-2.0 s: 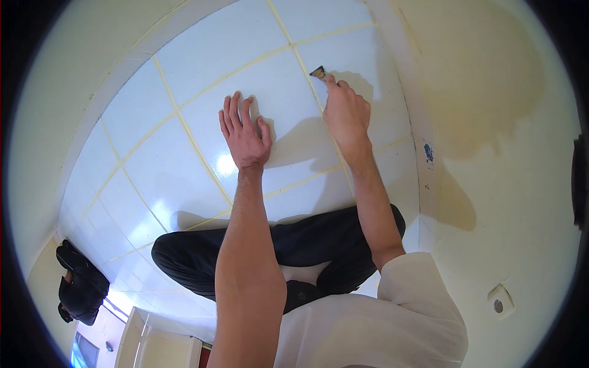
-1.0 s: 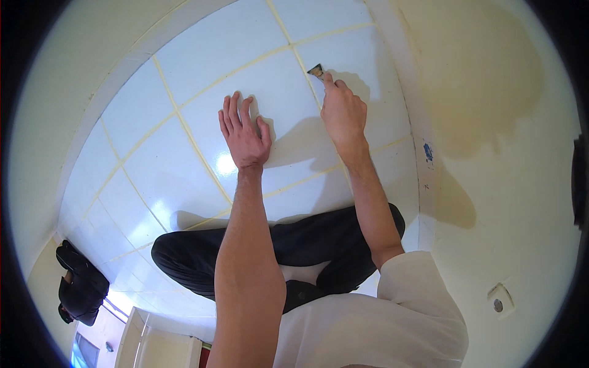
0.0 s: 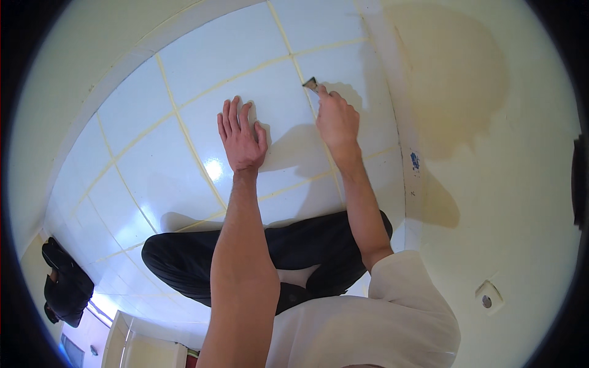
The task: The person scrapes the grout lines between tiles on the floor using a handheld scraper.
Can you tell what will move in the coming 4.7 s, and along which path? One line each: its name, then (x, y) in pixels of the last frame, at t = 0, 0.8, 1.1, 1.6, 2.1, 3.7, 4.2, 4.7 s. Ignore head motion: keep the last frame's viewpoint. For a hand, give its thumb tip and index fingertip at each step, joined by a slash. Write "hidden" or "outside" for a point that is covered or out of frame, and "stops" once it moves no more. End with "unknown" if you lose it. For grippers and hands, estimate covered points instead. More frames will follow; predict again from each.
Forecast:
small metal handheld scraper: (318, 89) (317, 92) (327, 89) (331, 81) (335, 72) (334, 71) (332, 72) (329, 70)
right hand: (326, 109)/(323, 90) (320, 103)/(320, 88) (325, 95)/(329, 85) (332, 78)/(332, 80) (330, 71)/(335, 66) (329, 64)/(335, 66) (328, 65)/(330, 66) (324, 69)/(325, 66)

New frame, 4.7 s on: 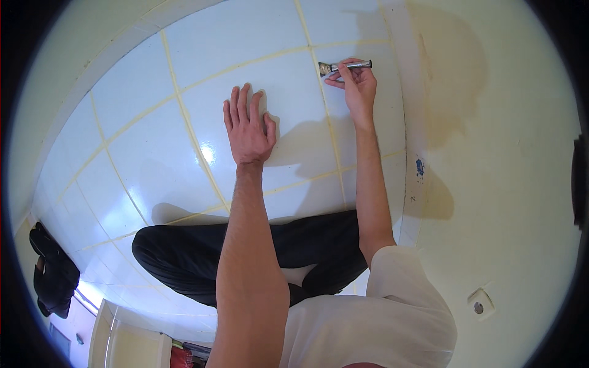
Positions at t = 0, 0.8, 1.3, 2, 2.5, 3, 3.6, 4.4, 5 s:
small metal handheld scraper: (344, 66) (343, 68) (345, 68) (344, 69) (345, 71) (346, 68) (346, 70) (344, 73) (343, 78)
right hand: (340, 64)/(340, 62) (337, 66)/(340, 63) (340, 66)/(343, 63) (339, 66)/(342, 63) (341, 66)/(342, 64) (341, 66)/(343, 64) (341, 66)/(342, 65) (339, 69)/(340, 69) (337, 72)/(338, 73)

